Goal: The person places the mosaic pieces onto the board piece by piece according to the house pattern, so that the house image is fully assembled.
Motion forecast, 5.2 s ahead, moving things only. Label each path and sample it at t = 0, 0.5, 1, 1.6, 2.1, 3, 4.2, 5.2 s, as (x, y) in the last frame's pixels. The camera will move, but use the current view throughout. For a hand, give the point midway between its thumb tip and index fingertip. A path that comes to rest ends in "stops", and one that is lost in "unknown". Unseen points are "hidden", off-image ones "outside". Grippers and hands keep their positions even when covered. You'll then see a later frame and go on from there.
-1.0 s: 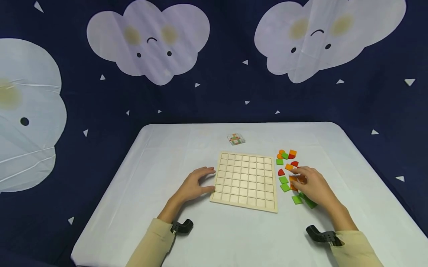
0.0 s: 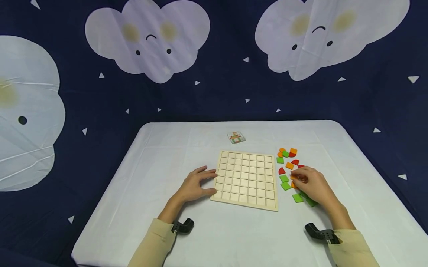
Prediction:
green square tile: (286, 186) (286, 185) (288, 185) (288, 185) (287, 184) (274, 181) (250, 181) (232, 183)
right hand: (292, 178) (285, 186) (287, 185) (288, 185) (287, 184) (274, 182) (249, 182) (232, 184)

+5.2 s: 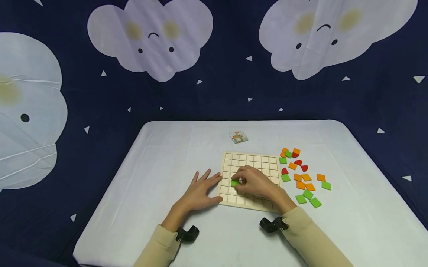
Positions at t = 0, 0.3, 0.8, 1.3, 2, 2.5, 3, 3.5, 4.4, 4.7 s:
green square tile: (286, 178) (286, 178) (286, 178) (286, 178) (286, 178) (286, 178) (286, 178) (288, 179) (267, 176) (258, 179)
right hand: (234, 185) (231, 184) (233, 184) (238, 181) (262, 177) (276, 177) (286, 180) (288, 180) (267, 177) (257, 180)

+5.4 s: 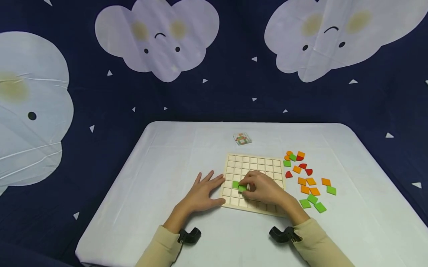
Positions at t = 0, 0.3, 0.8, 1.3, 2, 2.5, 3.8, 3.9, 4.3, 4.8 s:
green square tile: (305, 203) (305, 203) (305, 203) (305, 203) (305, 203) (305, 203) (307, 204) (307, 205) (302, 202) (284, 194)
right hand: (241, 190) (236, 192) (234, 194) (238, 193) (262, 185) (280, 184) (306, 207) (306, 207) (303, 203) (284, 196)

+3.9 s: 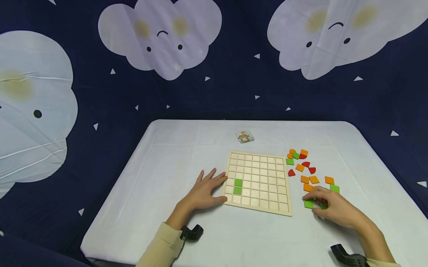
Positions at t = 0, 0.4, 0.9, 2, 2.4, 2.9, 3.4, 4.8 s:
green square tile: (309, 203) (305, 200) (286, 193) (252, 192) (241, 195) (238, 198) stops
right hand: (309, 205) (305, 202) (287, 195) (252, 193) (241, 197) (237, 200) stops

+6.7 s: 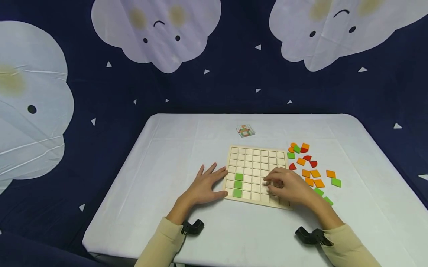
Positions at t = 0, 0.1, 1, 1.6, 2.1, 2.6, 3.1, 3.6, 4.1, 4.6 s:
orange square tile: (309, 182) (309, 182) (309, 182) (309, 182) (302, 182) (287, 186) (275, 188) (262, 189) (251, 192) (246, 195)
right hand: (267, 185) (272, 185) (307, 184) (310, 182) (302, 184) (288, 188) (275, 189) (262, 191) (251, 194) (246, 198)

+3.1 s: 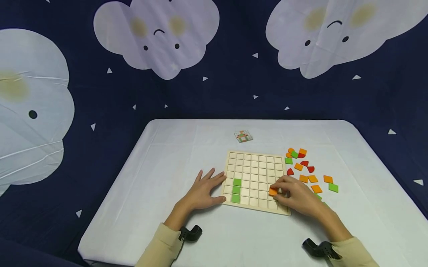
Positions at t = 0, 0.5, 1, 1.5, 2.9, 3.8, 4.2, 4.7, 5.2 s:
orange square tile: (273, 192) (260, 194) (250, 197) (244, 200) stops
right hand: (273, 194) (260, 195) (249, 199) (244, 202) (267, 189) (294, 180) (302, 179) stops

